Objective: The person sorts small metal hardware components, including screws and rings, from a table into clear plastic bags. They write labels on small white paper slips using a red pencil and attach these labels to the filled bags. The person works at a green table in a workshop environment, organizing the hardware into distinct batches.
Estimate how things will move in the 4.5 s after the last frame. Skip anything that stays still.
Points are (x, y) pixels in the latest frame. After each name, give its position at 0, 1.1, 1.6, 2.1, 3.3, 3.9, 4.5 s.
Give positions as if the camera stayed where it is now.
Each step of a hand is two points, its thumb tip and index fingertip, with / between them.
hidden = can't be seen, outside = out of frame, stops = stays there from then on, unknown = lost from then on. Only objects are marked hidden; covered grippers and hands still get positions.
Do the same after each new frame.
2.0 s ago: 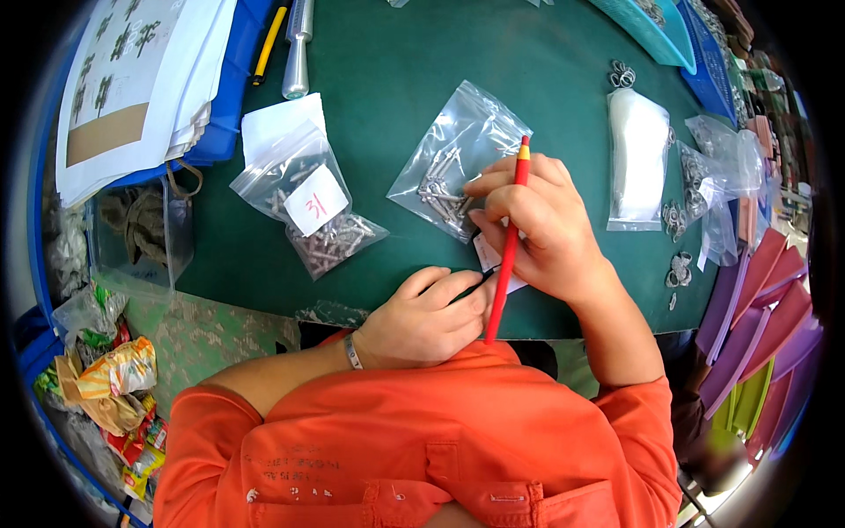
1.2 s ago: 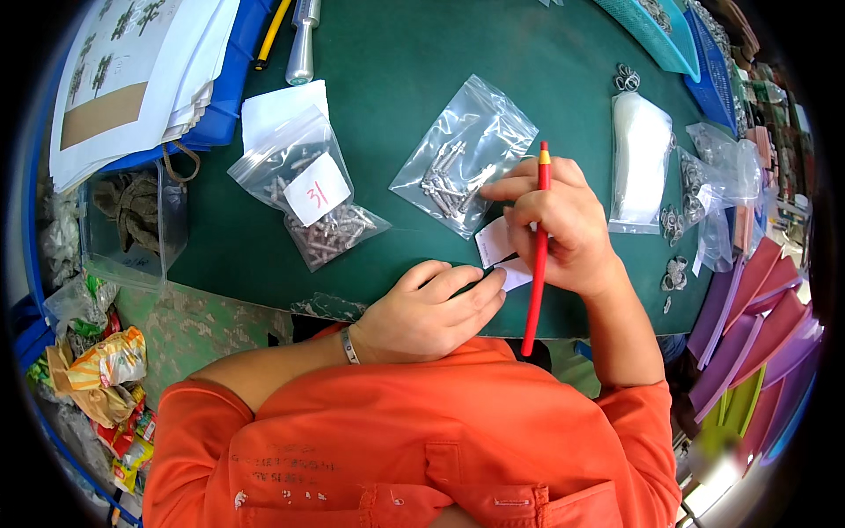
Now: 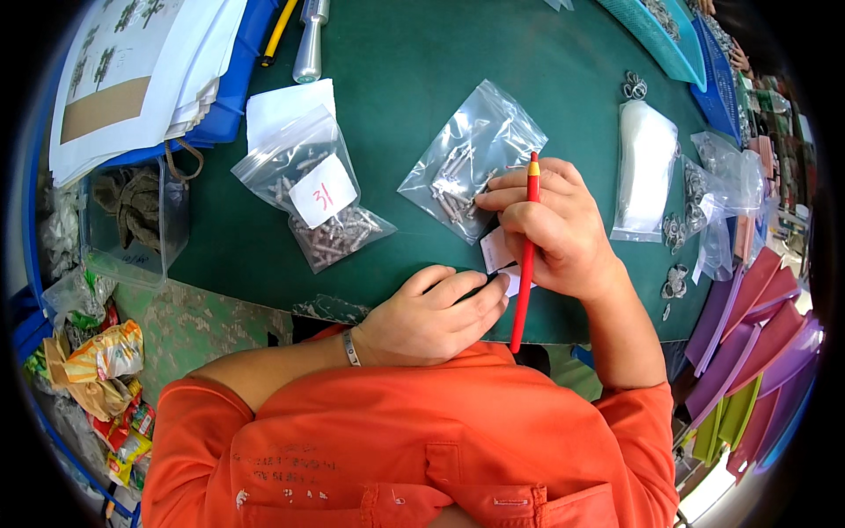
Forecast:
red pencil: (527, 253) (563, 245) (591, 330) (576, 336) (576, 243) (571, 262) (571, 262)
clear bag with a few screws: (471, 161) (471, 161) (471, 161) (471, 161) (471, 161) (455, 169) (462, 166)
white paper slip with red marking: (511, 281) (520, 277) (517, 274) (512, 276) (521, 279) (545, 244) (569, 207)
left hand: (477, 321)/(493, 298) (475, 319)/(494, 298) (467, 314)/(498, 292) (464, 315)/(497, 292) (465, 314)/(503, 291) (471, 107)/(477, 104) (463, 127)/(489, 108)
right hand: (503, 230)/(515, 226) (529, 202)/(527, 182) (539, 289)/(556, 301) (523, 282)/(541, 299) (595, 232)/(598, 212) (500, 270)/(507, 260) (535, 222)/(559, 202)

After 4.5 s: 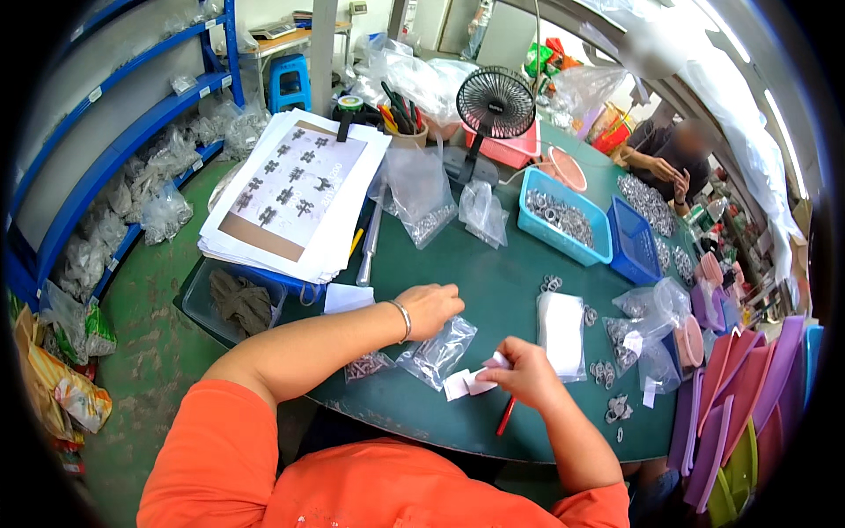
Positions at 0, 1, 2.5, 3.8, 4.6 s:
clear bag with a few screws: (437, 352) (470, 326) (370, 358) (381, 324) (381, 324)
white paper slip with red marking: (496, 362) hidden (370, 374) (378, 360) hidden
pack of empty plastic bags: (562, 335) (562, 335) (562, 335) (542, 341) (452, 266)
left hand: (438, 328)/(453, 316) (465, 313)/(470, 307) (341, 331)/(344, 321) (481, 371)/(492, 347) (429, 299)/(427, 286)
right hand: (479, 376)/(495, 365) (486, 317)/(482, 313) (385, 340)/(388, 327) (564, 329)/(570, 336) (470, 328)/(478, 301)

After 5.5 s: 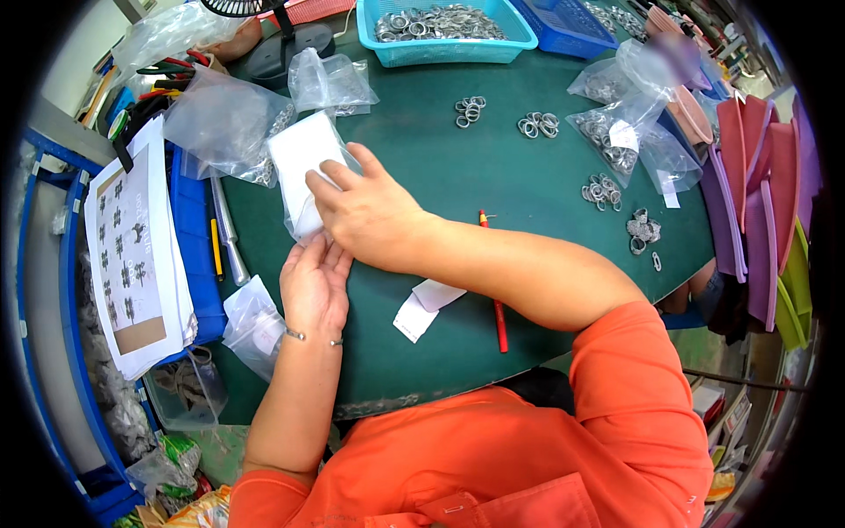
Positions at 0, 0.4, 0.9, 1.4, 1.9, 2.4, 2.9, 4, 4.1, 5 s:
small empty clear zip bag: hidden hidden (403, 265) (351, 305) (381, 303) (395, 312) (344, 307) (398, 315) (399, 314) (309, 330)
bunch of metal rings: (537, 125) (537, 125) (537, 125) (537, 125) (537, 125) (537, 125) (537, 125) (528, 132) (528, 133) (535, 185)
left hand: (316, 234)/(322, 224) (313, 235)/(321, 224) (367, 325)/(376, 285) (362, 324)/(350, 329) (383, 339)/(364, 359) (396, 358)/(373, 371) (367, 330)/(364, 358) (441, 316)/(387, 255) (439, 317)/(383, 256) (342, 326)/(276, 261)
right hand: (340, 225)/(332, 207) (331, 224)/(336, 218) (431, 211)/(432, 198) (386, 339)/(385, 331) (395, 367)/(387, 361) (405, 379)/(402, 377) (393, 320)/(397, 315) (518, 132)/(532, 133) (516, 134)/(531, 135) (508, 197)/(524, 180)

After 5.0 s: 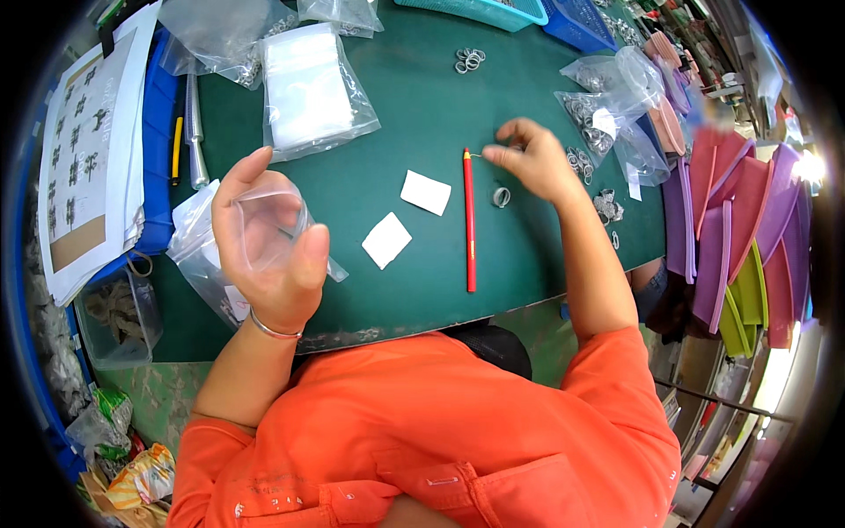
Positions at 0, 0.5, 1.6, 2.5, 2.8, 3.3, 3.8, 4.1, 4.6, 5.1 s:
blank white paper slip: (387, 240) (387, 240) (383, 245) (424, 179) stops
small empty clear zip bag: (280, 231) (274, 240) (219, 292) (201, 280) (196, 281) (287, 273) (266, 277) (264, 277) (257, 292) (251, 288)
bunch of metal rings: (515, 143) (513, 215) (326, 244) (312, 239) (353, 231) (350, 229) (350, 233) (336, 247) (352, 223) (342, 231)
left hand: (323, 227)/(256, 148) (299, 242)/(241, 146) (223, 324)/(149, 189) (193, 290)/(149, 167) (197, 279)/(156, 177) (337, 288)/(279, 201) (311, 295)/(250, 198) (306, 297)/(248, 199) (293, 311)/(231, 216) (302, 312)/(232, 214)
right hand: (488, 148)/(505, 136) (493, 202)/(509, 206) (390, 249)/(385, 230) (331, 297)/(315, 283) (373, 249)/(358, 226) (361, 233)/(359, 223) (371, 259)/(372, 240) (350, 239)/(347, 233) (480, 67)/(490, 70) (392, 197)/(388, 186)

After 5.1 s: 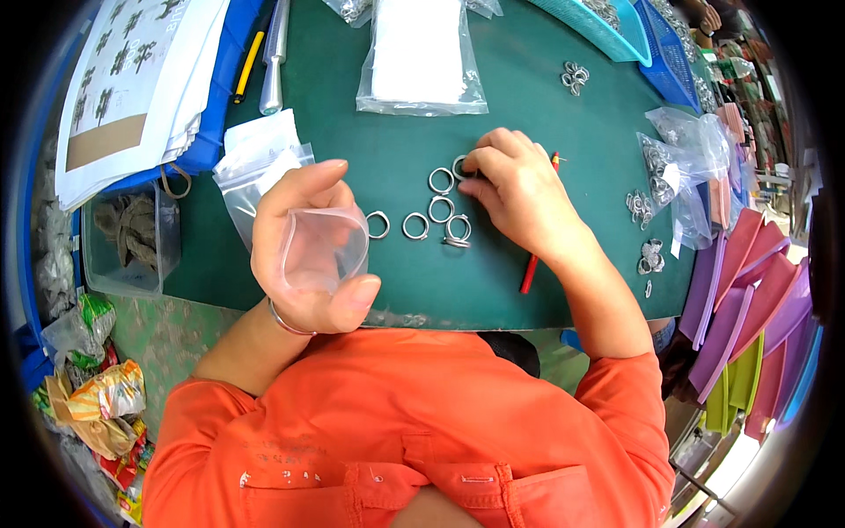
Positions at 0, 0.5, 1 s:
small empty clear zip bag: (323, 248) (331, 239) (331, 232)
left hand: (377, 289)/(321, 154) (383, 275)/(333, 149) (386, 266)/(338, 144)
right hand: (474, 185)/(475, 173) (469, 194)/(459, 181) (459, 251)/(471, 242)

